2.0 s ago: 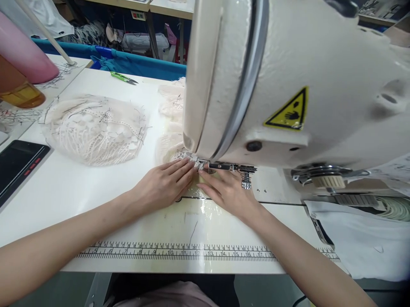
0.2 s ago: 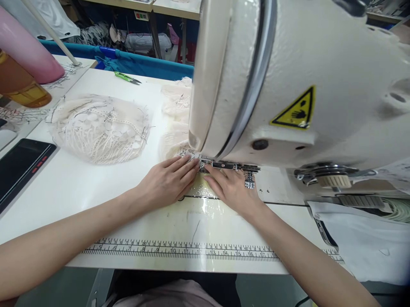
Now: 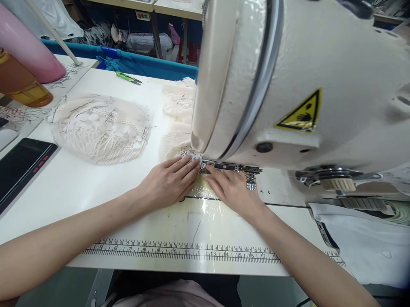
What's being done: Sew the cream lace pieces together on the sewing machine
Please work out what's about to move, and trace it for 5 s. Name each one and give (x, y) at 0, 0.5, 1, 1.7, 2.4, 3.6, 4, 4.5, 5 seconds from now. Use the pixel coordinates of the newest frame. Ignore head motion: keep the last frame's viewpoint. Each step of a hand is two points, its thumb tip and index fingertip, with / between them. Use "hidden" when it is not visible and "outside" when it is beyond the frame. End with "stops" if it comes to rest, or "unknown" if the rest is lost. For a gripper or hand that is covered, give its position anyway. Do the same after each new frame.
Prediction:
cream lace piece: (180, 148) (180, 148) (180, 148) (179, 147) (180, 146) (185, 141) (185, 141) hidden hidden
cream lace piece: (102, 127) (102, 127) (102, 127) (102, 127) (102, 127) (142, 165) (193, 198) (196, 190) (195, 185)
left hand: (196, 181)/(199, 168) (196, 181)/(199, 169) (195, 181)/(199, 169) (196, 181)/(199, 169) (196, 180)/(199, 165) (162, 200)/(175, 181) (196, 215)/(204, 192) (202, 188)/(205, 171) (201, 185)/(206, 169)
right hand: (209, 180)/(208, 168) (209, 180)/(209, 166) (209, 179)/(209, 166) (209, 180)/(208, 166) (210, 177)/(213, 166) (217, 178)/(213, 167) (225, 179)/(204, 175) (222, 179)/(205, 176) (214, 181)/(203, 176)

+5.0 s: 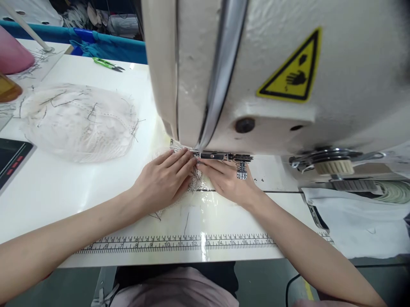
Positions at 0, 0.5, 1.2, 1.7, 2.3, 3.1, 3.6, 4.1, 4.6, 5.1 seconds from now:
cream lace piece: (184, 177) (183, 177) (177, 177) (181, 164) (180, 164) (182, 164) (180, 161) (176, 156) (174, 151) (173, 148)
left hand: (192, 177)/(197, 160) (191, 176)/(196, 159) (147, 205)/(161, 197) (173, 163)/(178, 172) (185, 178)/(196, 163) (182, 176)/(196, 162) (187, 176)/(198, 162) (179, 176)/(195, 167) (178, 173)/(192, 163) (183, 178)/(190, 161)

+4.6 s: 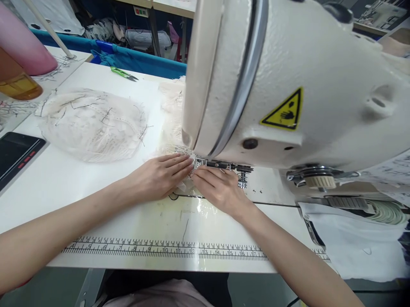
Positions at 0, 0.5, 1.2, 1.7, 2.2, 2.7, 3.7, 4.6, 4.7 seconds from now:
left hand: (181, 178)/(195, 170) (186, 184)/(193, 167) (188, 183)/(192, 167) (188, 182)/(193, 166) (187, 181)/(195, 167) (187, 181)/(193, 176) (184, 184)/(178, 186) (182, 189)/(198, 171) (181, 187)/(198, 171)
right hand: (203, 178)/(194, 178) (203, 178)/(196, 179) (206, 178)/(199, 177) (208, 175)/(200, 173) (208, 175)/(200, 172) (208, 177)/(197, 178) (192, 192)/(189, 190) (192, 195)/(190, 196) (192, 194)/(189, 197)

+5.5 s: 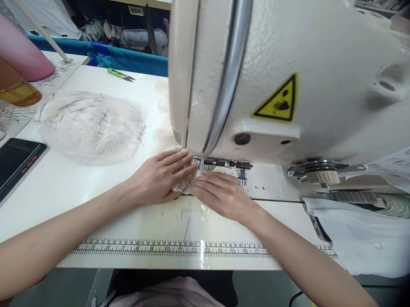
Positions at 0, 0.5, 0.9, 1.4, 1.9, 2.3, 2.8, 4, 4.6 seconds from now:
cream lace piece: (176, 158) (177, 156) (176, 152) (172, 149) (171, 147) (172, 145) (172, 142) (168, 142) (169, 141)
left hand: (182, 186)/(196, 166) (180, 183)/(199, 167) (186, 183)/(199, 171) (184, 178)/(189, 176) (184, 173)/(188, 171) (183, 176)/(192, 167) (186, 177)/(197, 166) (190, 176)/(197, 165) (189, 176)/(194, 162)
right hand: (199, 188)/(192, 191) (205, 182)/(198, 184) (208, 178)/(202, 178) (202, 183)/(194, 183) (204, 178)/(194, 180) (204, 175)/(198, 175) (204, 170)/(199, 166) (203, 176)/(198, 168) (201, 177)/(197, 165)

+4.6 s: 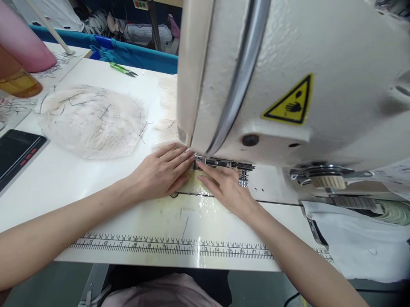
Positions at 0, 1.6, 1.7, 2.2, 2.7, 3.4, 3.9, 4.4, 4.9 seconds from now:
cream lace piece: (93, 121) (93, 121) (95, 120) outside (60, 149) (185, 201) (183, 195) (184, 194) (186, 195)
left hand: (189, 175)/(195, 161) (118, 138)/(119, 144) (116, 135)/(117, 141) (5, 60)/(35, 89) unknown
right hand: (201, 176)/(197, 164) (208, 171)/(206, 167) (208, 171)/(206, 167) (210, 171)/(205, 166) (212, 167)/(208, 163) (212, 173)/(201, 166) (210, 171)/(199, 164) (208, 173)/(198, 164) (223, 176)/(206, 177)

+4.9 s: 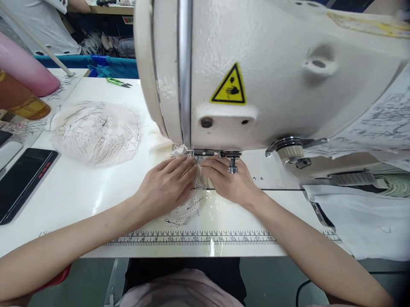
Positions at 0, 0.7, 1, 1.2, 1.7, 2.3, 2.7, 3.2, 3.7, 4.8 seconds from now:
cream lace piece: (184, 188) (182, 173) (184, 170) (185, 173) (184, 174) (185, 170) (184, 167) (177, 164) (176, 160) (176, 157)
left hand: (192, 182)/(199, 169) (175, 190)/(173, 187) (189, 187)/(187, 188) (186, 183)/(185, 190) (187, 191)/(190, 185) (185, 186)/(194, 181) (188, 183)/(195, 177) (177, 182)/(187, 178) (177, 175)/(187, 171) (187, 176)/(196, 163)
right hand: (218, 167)/(203, 171) (198, 189)/(199, 187) (203, 185)/(200, 188) (199, 191)/(195, 182) (200, 184)/(194, 185) (202, 180)/(196, 181) (206, 175)/(197, 176) (197, 181)/(188, 181) (198, 177)/(188, 176) (203, 168)/(196, 166)

